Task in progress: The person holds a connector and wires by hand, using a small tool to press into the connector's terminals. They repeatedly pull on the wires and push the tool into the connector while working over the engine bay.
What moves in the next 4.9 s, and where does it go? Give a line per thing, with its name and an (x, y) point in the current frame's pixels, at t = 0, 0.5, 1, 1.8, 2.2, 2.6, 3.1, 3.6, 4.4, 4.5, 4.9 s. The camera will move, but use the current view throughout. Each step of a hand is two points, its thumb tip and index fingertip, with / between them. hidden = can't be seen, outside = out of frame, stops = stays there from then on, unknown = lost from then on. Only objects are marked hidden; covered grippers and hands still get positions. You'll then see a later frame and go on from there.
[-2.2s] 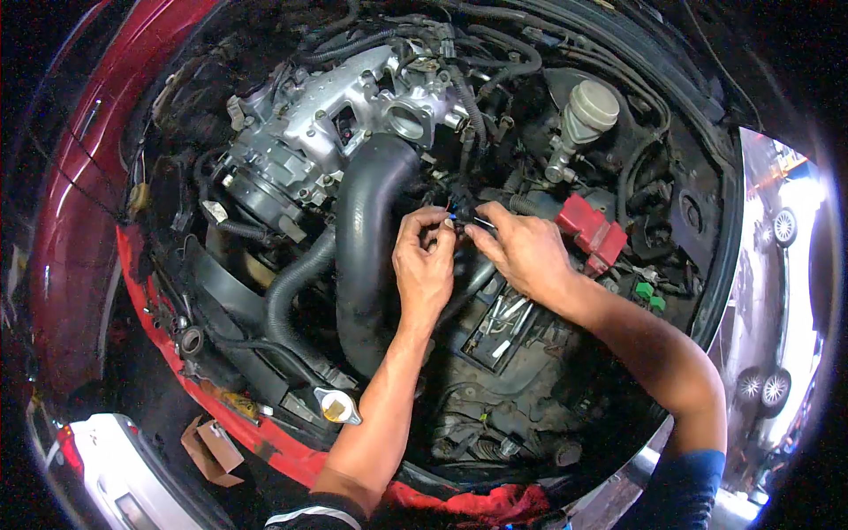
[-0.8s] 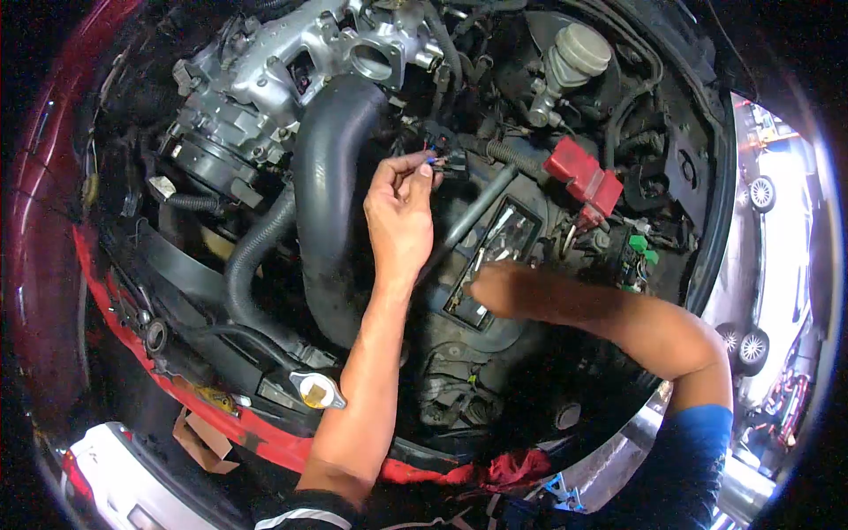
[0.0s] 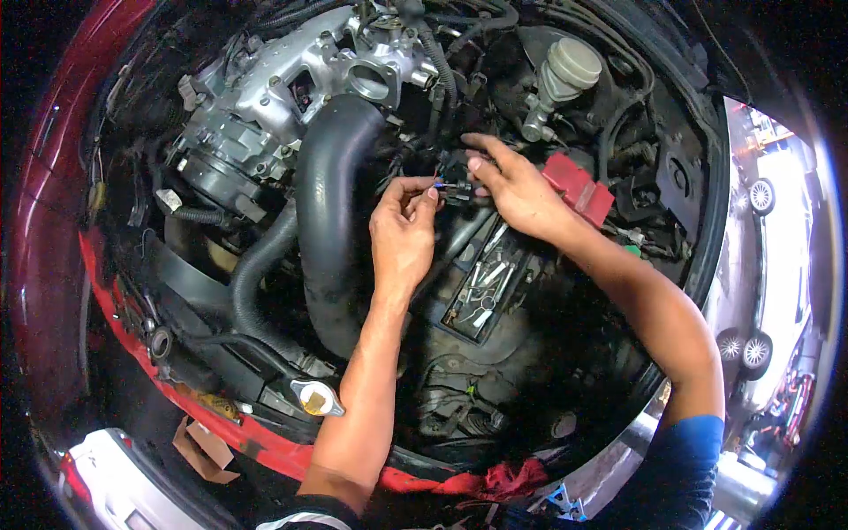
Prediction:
black wiring connector with wires: (457, 189) (457, 193) (452, 192) (449, 187) (442, 190) stops
left hand: (433, 190)/(434, 186) (429, 193)/(429, 187) (419, 185)/(423, 182) (426, 187)/(421, 185) (415, 193)/(407, 195) (415, 197)/(405, 198) (414, 192)/(405, 193) (414, 195)/(405, 197) (417, 188)/(414, 184) (416, 187)/(415, 182) (412, 188)/(408, 185)
right hand: (471, 162)/(467, 152) (464, 177)/(455, 174) (460, 173)/(450, 167) (462, 165)/(449, 169) (453, 170)/(437, 171) stops

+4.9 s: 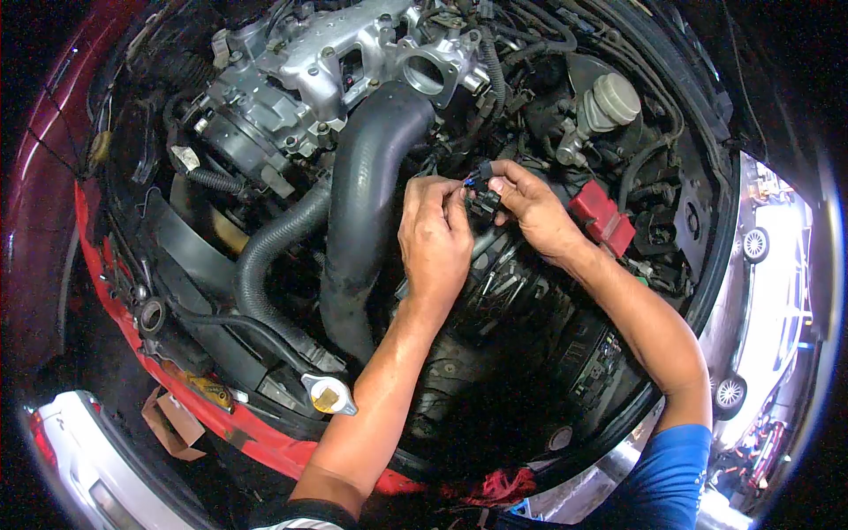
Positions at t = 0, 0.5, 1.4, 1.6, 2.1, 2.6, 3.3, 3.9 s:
right hand: (491, 180)/(478, 177) (488, 187)/(478, 181) (486, 186)/(478, 175) (484, 186)/(477, 174) (485, 193)/(480, 178) (484, 187)/(479, 172) (482, 193)/(477, 183) (482, 200)/(483, 169)

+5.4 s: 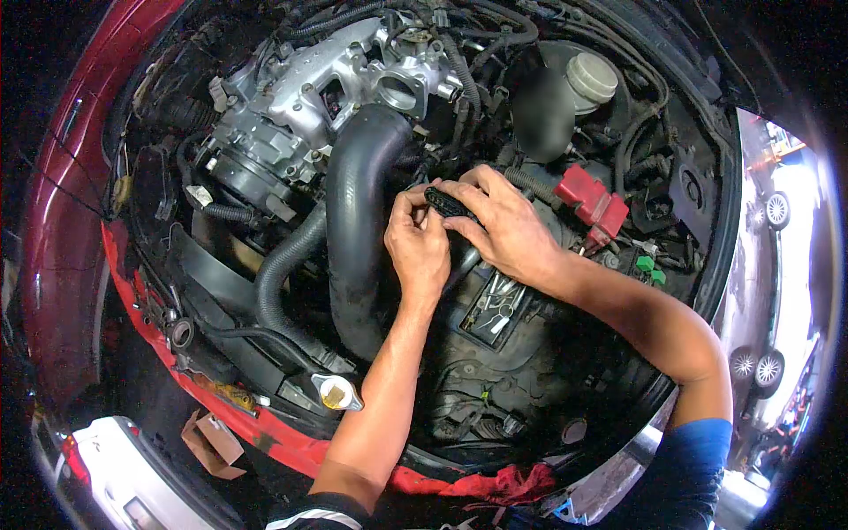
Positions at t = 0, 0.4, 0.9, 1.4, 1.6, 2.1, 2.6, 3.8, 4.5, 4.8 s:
black wiring connector with wires: (445, 203) (443, 202) (446, 197) (466, 196) (463, 196) (462, 201) (463, 199) (463, 189) (478, 206) (474, 213)
left hand: (433, 205)/(434, 198) (434, 205)/(432, 198) (433, 204)/(430, 198) (448, 199)/(442, 189) (450, 203)/(441, 194) (446, 206)/(439, 201) (447, 203)/(442, 199) (440, 197)/(437, 188) (429, 211)/(425, 202) (448, 208)/(460, 203)
right hand: (455, 224)/(449, 188) (454, 227)/(446, 188) (456, 219)/(448, 184) (469, 191)/(464, 180) (466, 194)/(460, 186) (465, 200)/(459, 191) (466, 195)/(460, 187) (469, 178)/(461, 172) (485, 205)/(479, 205) (486, 205)/(481, 205)

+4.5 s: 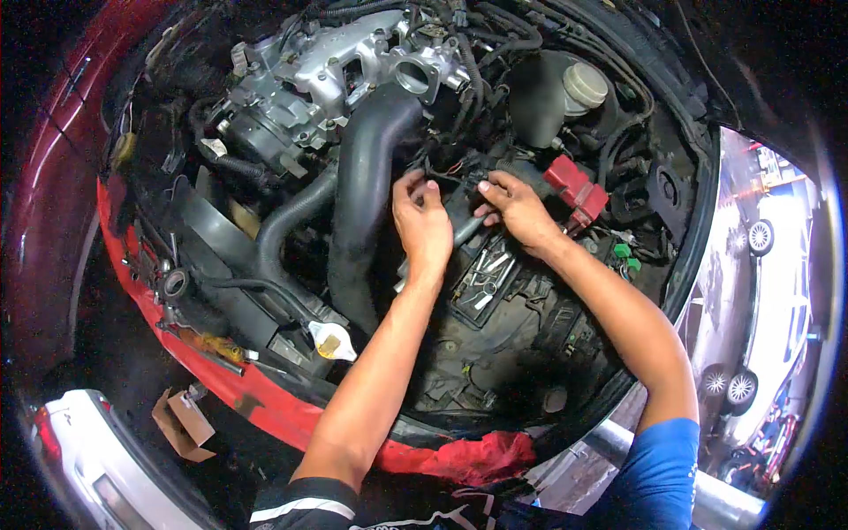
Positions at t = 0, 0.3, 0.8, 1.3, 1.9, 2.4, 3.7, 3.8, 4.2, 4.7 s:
left hand: (432, 181)/(428, 174) (449, 181)/(459, 179) (444, 179)/(450, 183) (463, 199)/(460, 190) (454, 187)/(457, 192) (456, 195)/(464, 202) (448, 193)/(455, 191) (449, 193)/(455, 193) (447, 192)/(446, 190) (452, 193)/(451, 181)
right hand: (481, 183)/(475, 184) (482, 183)/(476, 185) (468, 191)/(474, 173) (481, 190)/(479, 175) (477, 189)/(478, 166) (476, 194)/(477, 177) (477, 187)/(477, 169) (477, 186)/(477, 167) stops

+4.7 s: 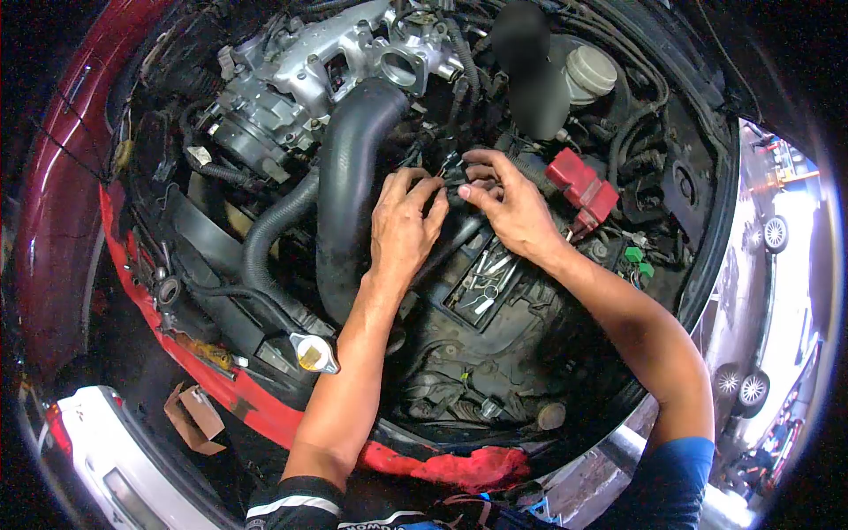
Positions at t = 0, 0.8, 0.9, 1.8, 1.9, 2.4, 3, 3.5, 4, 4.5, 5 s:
black wiring connector with wires: (452, 182) (443, 177) (441, 177) (444, 180) (443, 179) (450, 188) (442, 197) (439, 199) (444, 198) (436, 194) (435, 191)
small metal pick tool with ring handle: (484, 288) (484, 288) (484, 288) (472, 231) (470, 223) (460, 179) (449, 193) (453, 193) (455, 192) (484, 182) (486, 167)
left hand: (442, 194)/(440, 181) (436, 193)/(427, 181) (436, 191)/(425, 181) (435, 195)/(427, 184) (434, 195)/(428, 183) (438, 198)/(430, 189) (434, 201)/(435, 188) (440, 211)/(435, 189) (434, 204)/(443, 185) (424, 196)/(438, 178) (422, 193)/(437, 177)
right hand: (468, 189)/(471, 158) (482, 198)/(483, 194) (483, 247)/(483, 243) (478, 292)/(475, 284) (487, 282)/(485, 272) (473, 190)/(472, 190) (461, 212)/(468, 200) (467, 209)/(469, 196) (470, 207)/(473, 194) (469, 180)/(466, 178) (473, 169)/(463, 178)

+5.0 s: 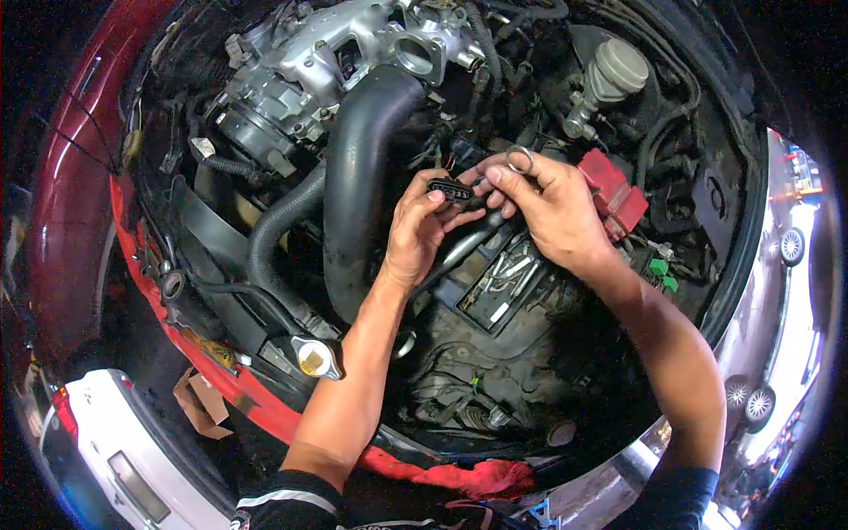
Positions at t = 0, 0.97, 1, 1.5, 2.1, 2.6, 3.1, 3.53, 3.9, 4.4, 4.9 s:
small metal pick tool with ring handle: (507, 166) (495, 192) (495, 192) (494, 194) (486, 201) (487, 205) (486, 208) (489, 200) (497, 192) stops
left hand: (436, 193)/(454, 175) (443, 193)/(455, 172) (443, 193)/(455, 171) (442, 193)/(455, 173) (456, 197)/(455, 178) (461, 196)/(457, 175) (461, 199)/(456, 177) (462, 196)/(460, 178) (454, 200)/(457, 188) stops
right hand: (493, 169)/(482, 178) (484, 195)/(485, 185) (483, 195)/(484, 186) (483, 197)/(483, 185) (484, 212)/(482, 191) (482, 213)/(482, 188) (479, 220)/(483, 190) (486, 202)/(489, 187) stops

